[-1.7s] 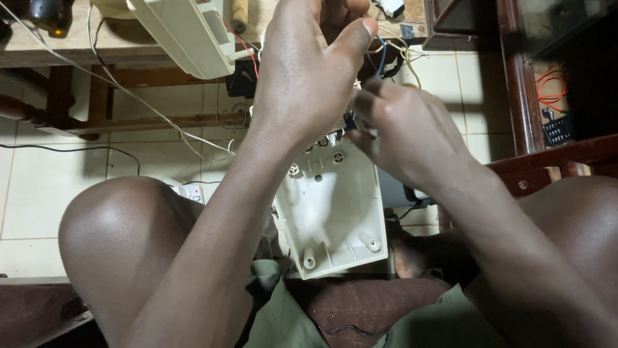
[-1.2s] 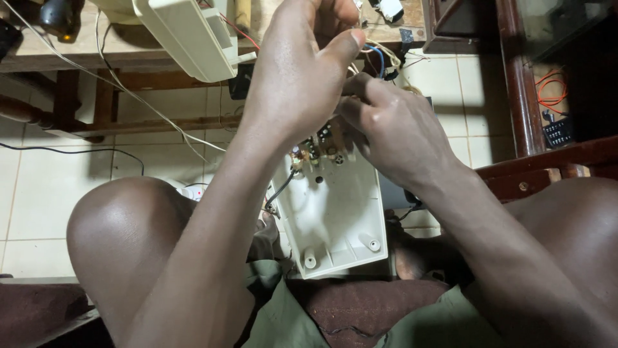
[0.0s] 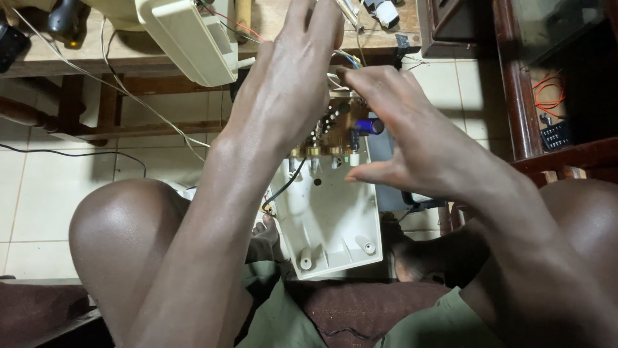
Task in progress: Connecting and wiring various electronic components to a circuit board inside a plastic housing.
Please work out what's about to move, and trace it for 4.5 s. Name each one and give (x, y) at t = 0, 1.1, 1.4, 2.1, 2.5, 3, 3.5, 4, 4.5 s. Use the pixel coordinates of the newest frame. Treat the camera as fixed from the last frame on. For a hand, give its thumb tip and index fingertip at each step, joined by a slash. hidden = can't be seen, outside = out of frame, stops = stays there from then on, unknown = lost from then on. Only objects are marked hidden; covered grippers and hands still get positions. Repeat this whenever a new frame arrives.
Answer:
left hand: (286, 70)/(331, 45) (288, 78)/(325, 51) (297, 74)/(322, 51) (299, 70)/(324, 51) (294, 69)/(322, 51) (277, 67)/(316, 47) (301, 53)/(326, 41) (304, 48)/(328, 37) (297, 49)/(324, 40)
right hand: (346, 184)/(346, 71) (343, 180)/(339, 88) (344, 186)/(337, 86) (341, 178)/(339, 87) (341, 182)/(337, 84) (376, 104)/(377, 86) (379, 86)/(373, 91) (360, 91)/(373, 97) (361, 95)/(367, 94)

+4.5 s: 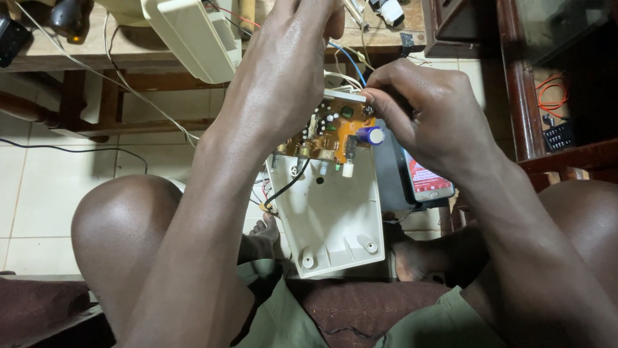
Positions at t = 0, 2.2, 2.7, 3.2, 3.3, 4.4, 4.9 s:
blue wire: (351, 58) (353, 58) (357, 58) (361, 59) (360, 58) (370, 70) (387, 57)
left hand: (302, 47)/(329, 38) (295, 52)/(316, 48) (299, 52)/(323, 46) (308, 53)/(330, 46) (305, 56)/(330, 46) (317, 68)/(343, 49) (333, 56)/(346, 46)

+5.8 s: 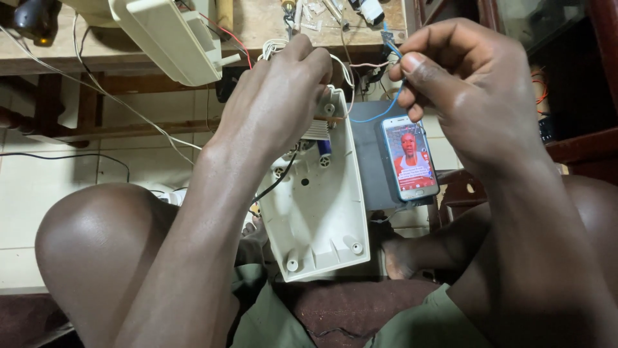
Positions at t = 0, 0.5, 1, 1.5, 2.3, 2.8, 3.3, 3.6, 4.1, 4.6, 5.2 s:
orange circuit board with blue capacitor: (321, 129) (322, 132) (323, 135) (326, 130) (281, 112) (252, 98) (250, 97) (253, 101) (261, 108) (269, 111) (289, 114)
blue wire: (402, 79) (440, 64) (427, 67) (424, 69) (427, 73) (382, 104) (366, 105) (358, 100) (358, 99) (358, 103) hidden
left hand: (319, 86)/(311, 85) (318, 91)/(319, 91) (313, 119)/(312, 113) (302, 115)/(301, 124) (263, 94)/(304, 70) (242, 77)/(278, 49) (239, 79)/(274, 48) (246, 77)/(276, 56) (235, 95)/(290, 69) (245, 97)/(296, 74) (270, 101)/(305, 86)
right hand: (403, 62)/(403, 53) (447, 33)/(447, 31) (435, 41)/(433, 34) (431, 52)/(429, 50) (431, 51)/(433, 44) (390, 87)/(387, 88) (372, 101)/(374, 104) (372, 104)/(365, 106) (358, 109)/(359, 108) (360, 109)/(358, 108) (335, 122)/(329, 107)

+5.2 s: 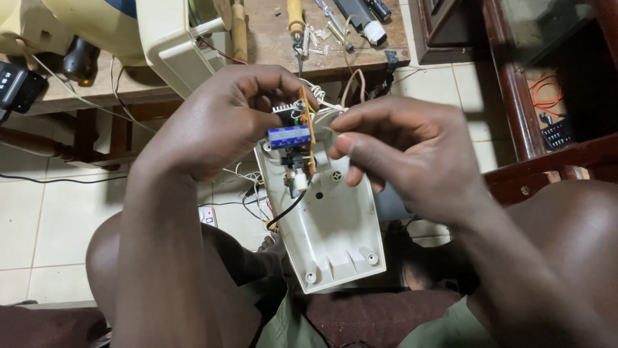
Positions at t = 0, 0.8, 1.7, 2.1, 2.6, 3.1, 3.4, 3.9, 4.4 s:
orange circuit board with blue capacitor: (299, 138) (308, 135) (313, 133) (326, 125) (345, 103) (348, 104) (352, 103) (354, 105) (358, 101)
left hand: (282, 127)/(312, 113) (289, 128)/(320, 104) (293, 124)/(318, 108) (299, 115)/(333, 83) (352, 132)/(330, 49) (376, 146)/(349, 60) (377, 143)/(352, 58) (385, 161)/(349, 63) (384, 148)/(352, 57)
right hand: (340, 145)/(334, 132) (331, 144)/(322, 125) (325, 149)/(325, 129) (349, 125)/(342, 114) (367, 96)/(362, 95) (373, 99)/(371, 92) (380, 98)/(375, 91) (382, 99)/(377, 92) (387, 97)/(382, 89)

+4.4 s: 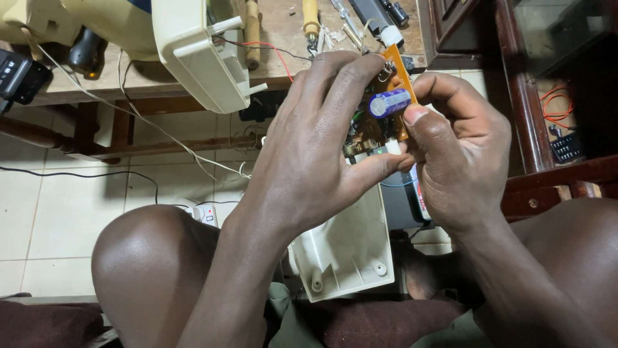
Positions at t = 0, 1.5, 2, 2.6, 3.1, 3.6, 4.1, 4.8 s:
orange circuit board with blue capacitor: (383, 110) (353, 134) (354, 137) (353, 138) (353, 134) stops
left hand: (409, 161)/(383, 65) (339, 75)/(335, 121) (342, 81)/(336, 113) (351, 91)/(328, 115) (350, 96)/(342, 99) (348, 93)/(347, 98) (347, 94)/(349, 96) (352, 94)/(351, 95)
right hand: (414, 107)/(408, 98) (378, 126)/(373, 118) (378, 128)/(371, 119) (375, 128)/(368, 121) (378, 124)/(373, 113) (379, 124)/(374, 112) (378, 123)/(371, 117) (380, 122)/(373, 117)

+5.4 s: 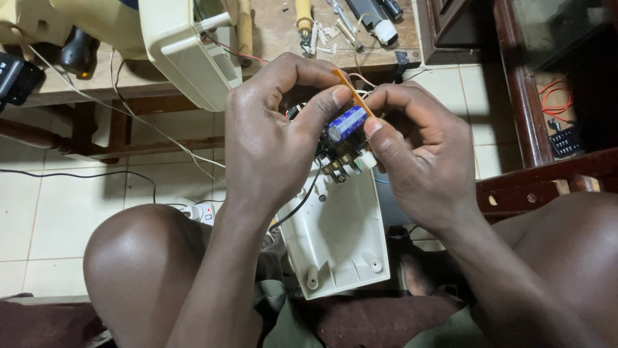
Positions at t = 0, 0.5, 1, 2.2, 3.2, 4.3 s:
left hand: (344, 88)/(341, 90) (344, 88)/(341, 89) (344, 88)/(341, 90) (335, 86)/(337, 91) (335, 85)/(333, 85) (335, 90)/(327, 78)

